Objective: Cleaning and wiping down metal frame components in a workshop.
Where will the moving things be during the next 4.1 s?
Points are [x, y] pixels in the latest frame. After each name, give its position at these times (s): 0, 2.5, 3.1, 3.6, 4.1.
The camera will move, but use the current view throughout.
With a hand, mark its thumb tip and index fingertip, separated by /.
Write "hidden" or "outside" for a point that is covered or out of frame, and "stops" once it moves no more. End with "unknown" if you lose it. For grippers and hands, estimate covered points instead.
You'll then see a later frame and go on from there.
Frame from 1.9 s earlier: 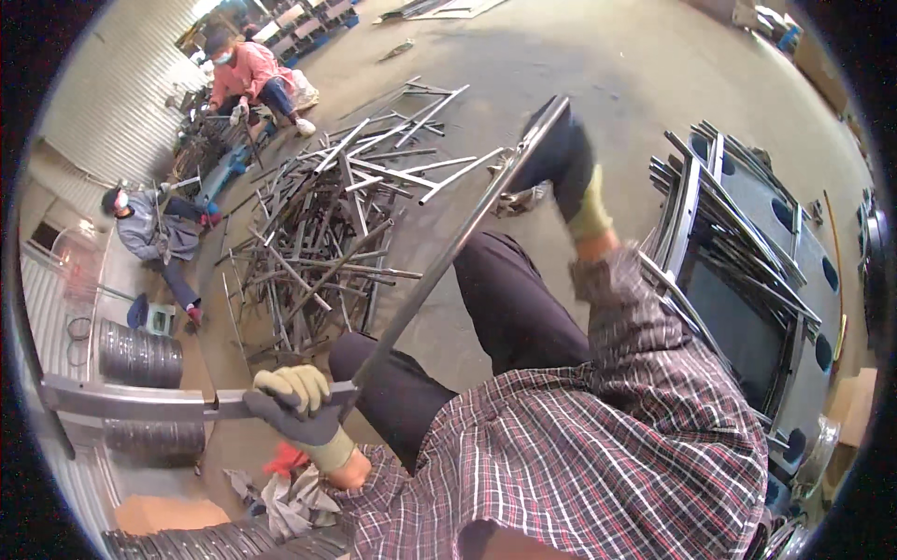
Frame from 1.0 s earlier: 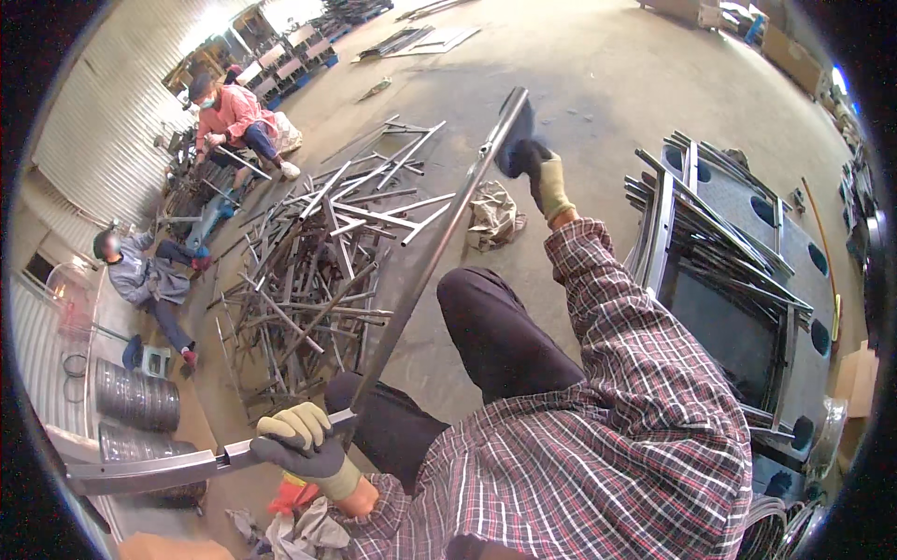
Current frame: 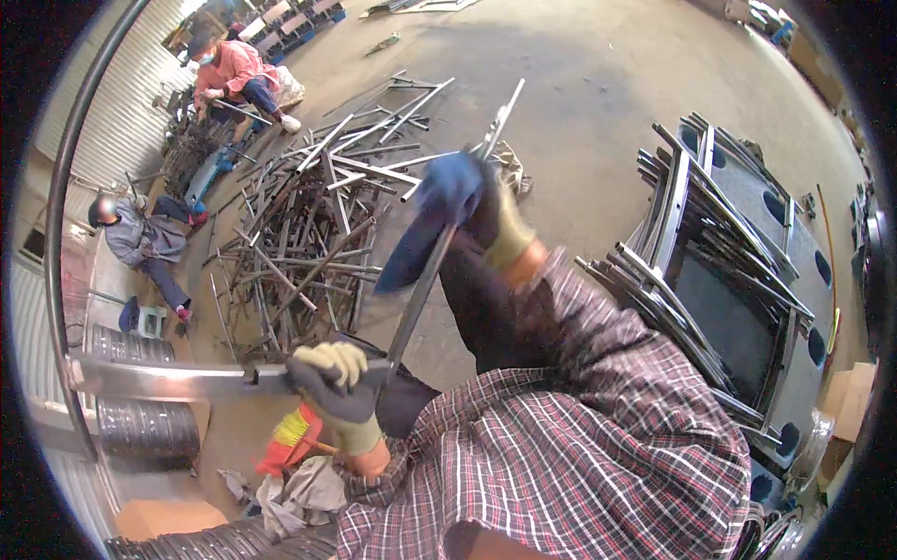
H-shaped metal frame: [224, 381] [275, 333] [263, 376] [211, 336] [212, 330]
blue wiping cloth: [437, 210] [526, 90] [322, 113] [573, 89] [392, 273]
left hand: [293, 366]/[328, 373] [336, 382]/[353, 399] [347, 420]/[363, 429] [267, 353]/[297, 356] [241, 319]/[266, 316]
right hand: [482, 153]/[439, 168] [538, 70]/[530, 50] [325, 106]/[290, 103] [562, 83]/[555, 58] [392, 259]/[383, 263]

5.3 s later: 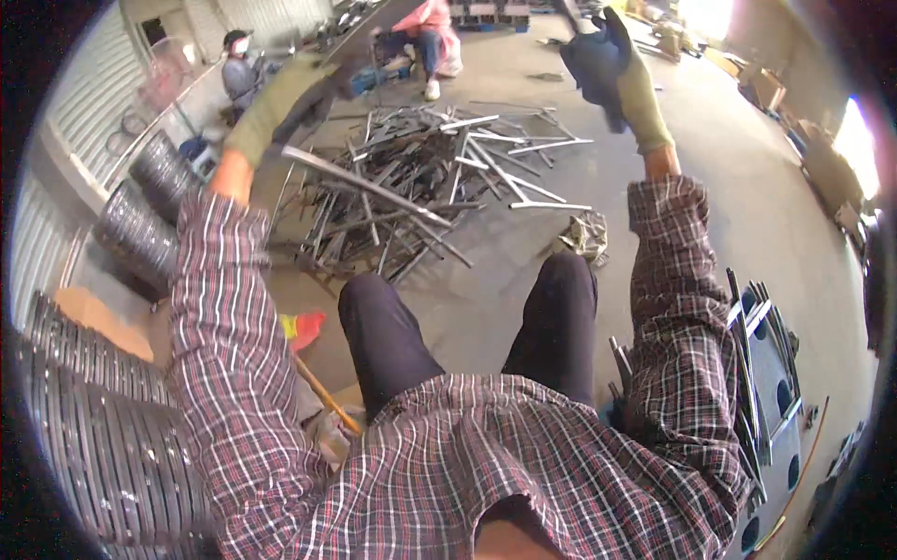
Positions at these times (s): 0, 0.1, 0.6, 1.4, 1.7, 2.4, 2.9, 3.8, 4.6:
H-shaped metal frame: [399, 14] [407, 37] [403, 16] [462, 113] [453, 88] [453, 94] [460, 95] [431, 67] [598, 25]
blue wiping cloth: [593, 70] [592, 92] [537, 126] [577, 217] [576, 217] [570, 218] [573, 219] [578, 203] [668, 252]
left hand: [344, 80]/[347, 79] [342, 66]/[343, 57] [246, 195]/[245, 185] [343, 205]/[349, 208] [335, 211]/[339, 206] [360, 208]/[368, 213] [357, 208]/[368, 211] [329, 196]/[335, 192] [390, 79]/[401, 72]
right hand: [598, 57]/[605, 27] [587, 47]/[583, 43] [554, 80]/[547, 81] [572, 177]/[560, 174] [577, 168]/[563, 159] [571, 174]/[561, 164] [573, 174]/[564, 167] [571, 144]/[577, 144] [678, 199]/[692, 176]

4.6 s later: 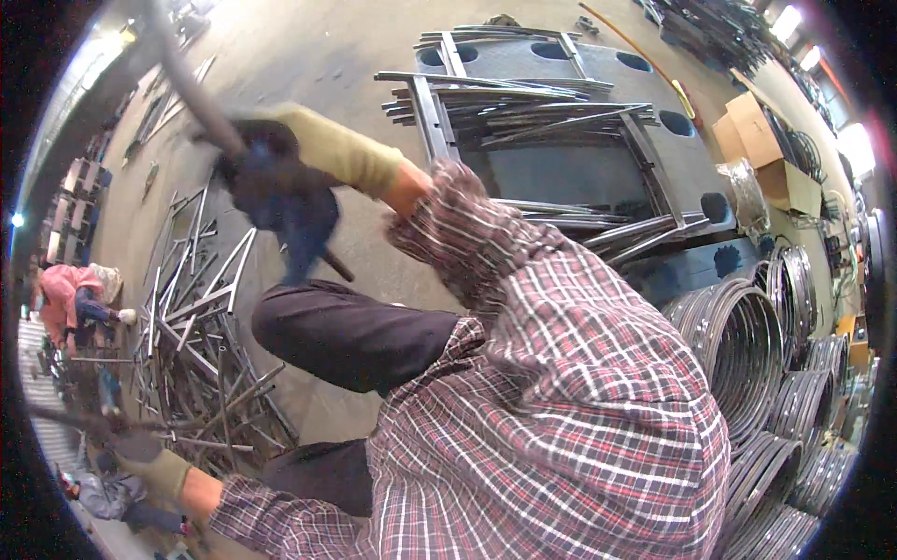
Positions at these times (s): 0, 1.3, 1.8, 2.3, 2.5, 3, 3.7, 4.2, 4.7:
H-shaped metal frame: [63, 182] [682, 126] [660, 151] [623, 147] [623, 147] [623, 147] [623, 147] [635, 133] [636, 137]
blue wiping cloth: [294, 217] [609, 210] [598, 232] [591, 215] [485, 212] [385, 326] [519, 313] [489, 294] [497, 298]
left hand: [107, 435]/[99, 417] [150, 350]/[151, 329] [179, 376]/[182, 358] [188, 405]/[190, 388] [195, 416]/[196, 397] [236, 441]/[237, 425] [241, 444]/[237, 429] unknown
right hand: [228, 188]/[208, 148] [653, 174]/[644, 186] [640, 202]/[633, 225] [597, 176]/[602, 177] [479, 180]/[477, 166] [394, 340]/[366, 323] [526, 307]/[531, 304] [487, 291]/[489, 288] [493, 284]/[493, 284]

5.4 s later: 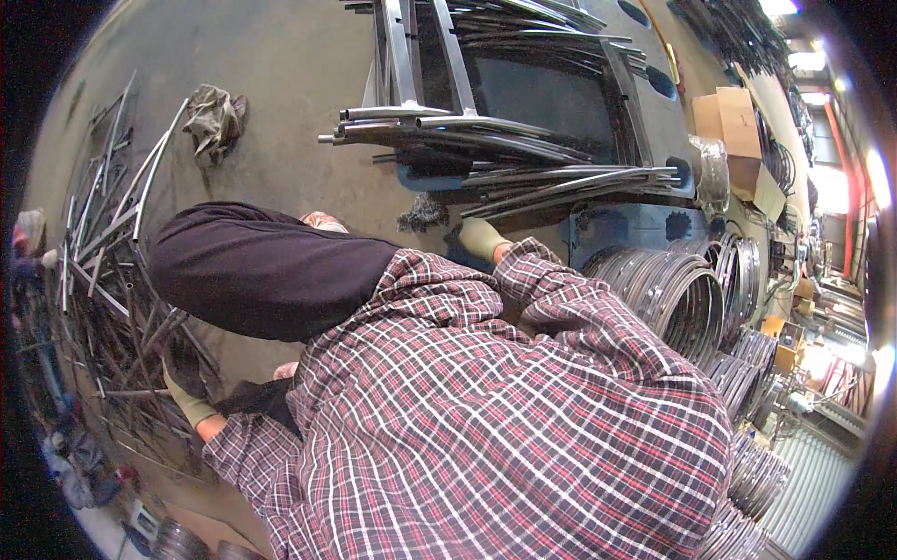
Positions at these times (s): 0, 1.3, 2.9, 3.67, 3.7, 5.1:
H-shaped metal frame: [631, 104] [657, 106] [670, 95] [659, 97] [658, 98] [666, 92]
blue wiping cloth: [460, 245] [528, 206] [554, 213] [484, 204] [483, 205] [510, 233]
left hand: [167, 351]/[173, 332] [174, 341]/[179, 322] [183, 327]/[186, 308] [186, 331]/[187, 316] [187, 332]/[187, 317] [190, 308]/[196, 297]
right hand: [465, 241]/[467, 241] [511, 175]/[514, 175] [520, 211]/[516, 207] [495, 236]/[489, 242] [494, 236]/[488, 242] [531, 240]/[527, 245]

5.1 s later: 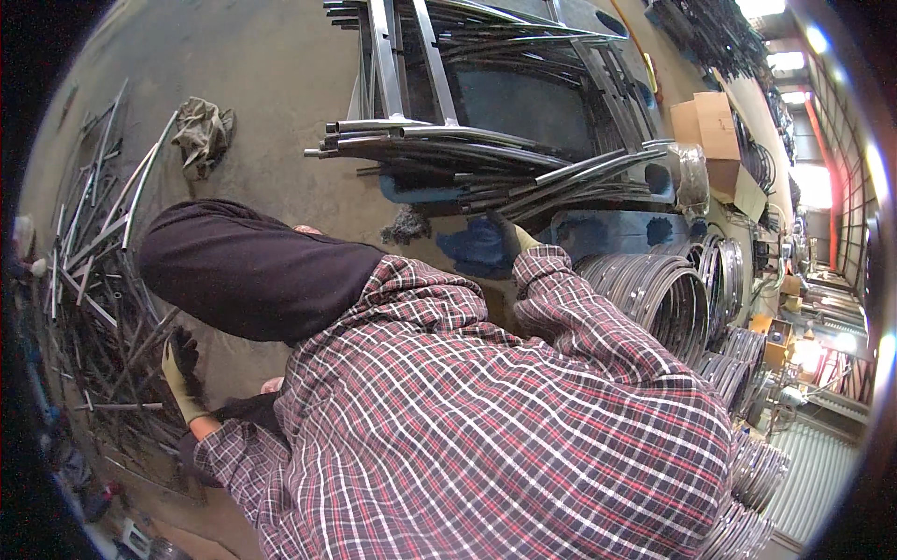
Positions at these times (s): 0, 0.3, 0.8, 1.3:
blue wiping cloth: [476, 246] [488, 269] [354, 155] [213, 326]
left hand: [171, 339]/[176, 328] [176, 348]/[177, 335] [195, 344]/[191, 337] [198, 368]/[193, 363]
right hand: [497, 251]/[494, 256] [504, 257]/[500, 262] [362, 100]/[341, 103] [203, 336]/[195, 329]

